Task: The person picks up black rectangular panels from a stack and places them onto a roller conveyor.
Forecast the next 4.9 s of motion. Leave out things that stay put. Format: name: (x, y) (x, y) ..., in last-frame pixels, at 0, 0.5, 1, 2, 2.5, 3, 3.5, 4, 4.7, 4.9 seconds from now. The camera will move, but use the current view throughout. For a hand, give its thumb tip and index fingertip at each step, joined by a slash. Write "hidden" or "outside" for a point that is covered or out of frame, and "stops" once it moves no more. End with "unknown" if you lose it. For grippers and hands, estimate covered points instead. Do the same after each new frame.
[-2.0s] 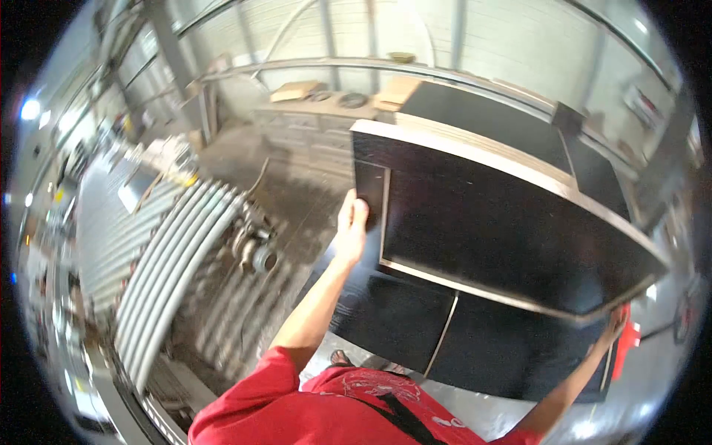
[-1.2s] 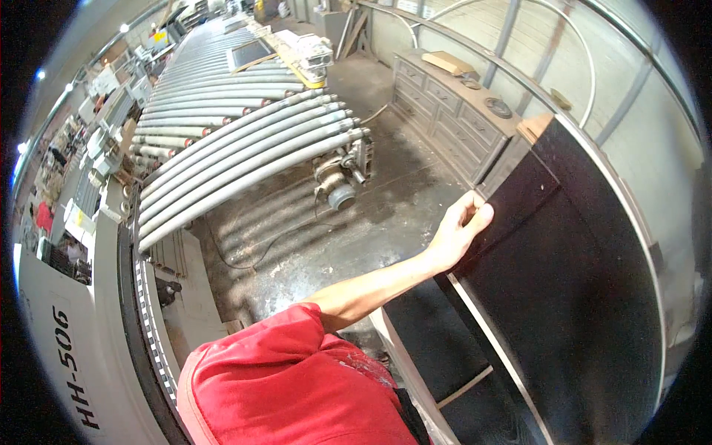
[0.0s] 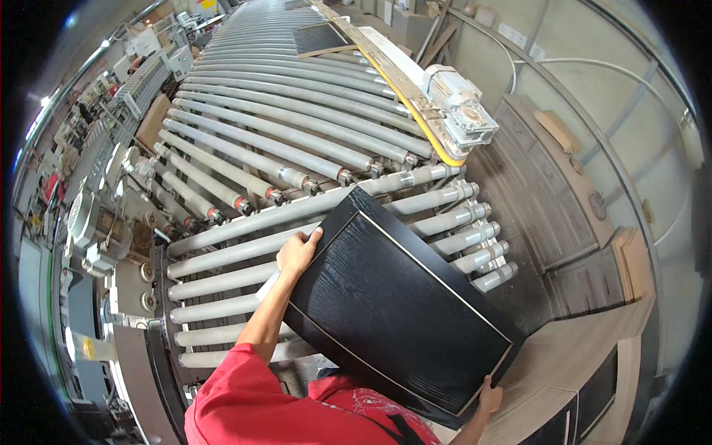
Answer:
black rectangular framed panel: (400, 306) (412, 291) (418, 278) (319, 35) stops
black rectangular framed panel: hidden hidden hidden hidden hidden hidden outside outside outside (432, 410)
left hand: (321, 231)/(309, 242) (372, 192)/(359, 182) (431, 367)/(435, 362) outside outside outside outside outside (327, 400)/(320, 392) (281, 371)/(274, 367)
right hand: (488, 376)/(494, 389) (474, 385)/(480, 401) (452, 363)/(450, 373) outside outside unknown

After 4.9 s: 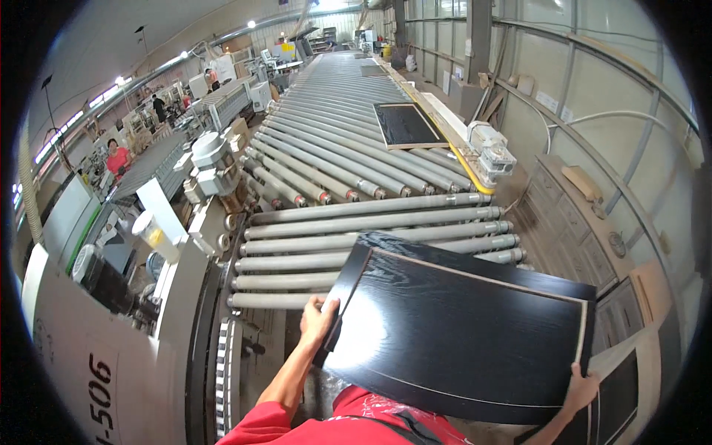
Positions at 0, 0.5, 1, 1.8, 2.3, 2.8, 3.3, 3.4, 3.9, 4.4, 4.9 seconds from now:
black rectangular framed panel: (462, 328) (418, 259) (425, 255) (433, 290) (432, 292) (432, 252) (442, 241) (445, 244) (506, 253) stops
left hand: (336, 301)/(328, 305) (349, 235)/(340, 242) (374, 210)/(369, 206) (388, 330)/(384, 291) (386, 329)/(386, 290) (385, 290)/(387, 254) (377, 247)/(383, 220) (384, 240)/(388, 215) (466, 371)/(489, 364) outside/(468, 439) (491, 404)/(503, 397)
right hand: (576, 369)/(588, 376) (510, 355)/(516, 370) (496, 383)/(495, 398) (478, 390)/(466, 390) (465, 398)/(455, 399) (463, 362)/(457, 370) (436, 337)/(434, 351) (434, 352)/(434, 363) outside outside (487, 442)/(511, 443)

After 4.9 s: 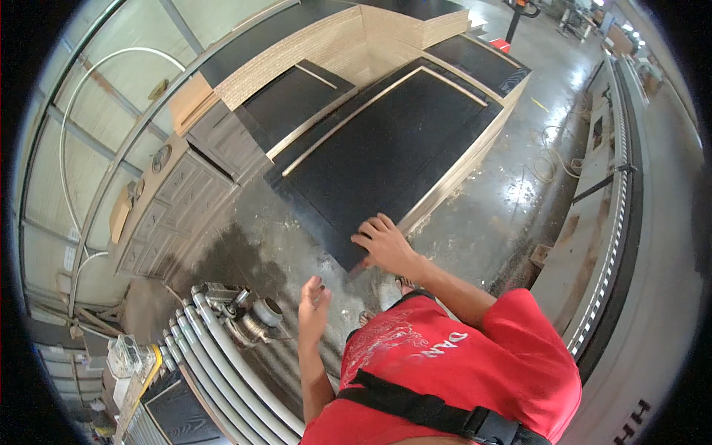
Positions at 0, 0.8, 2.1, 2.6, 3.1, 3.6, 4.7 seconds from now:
black rectangular framed panel: (378, 156) (405, 217) (336, 379) (290, 422) (265, 416) (272, 409) (264, 414)
left hand: (326, 291)/(315, 277) (307, 255)/(301, 256) (356, 422)/(366, 416) (367, 443)/(380, 433) (345, 431)/(356, 422) (349, 414)/(353, 418) (347, 418)/(349, 420)
right hand: (367, 265)/(356, 240) (443, 304)/(438, 312) (436, 296)/(427, 300) (337, 327)/(347, 320) (293, 328)/(301, 319) (278, 319)/(288, 310) (284, 317)/(293, 305)

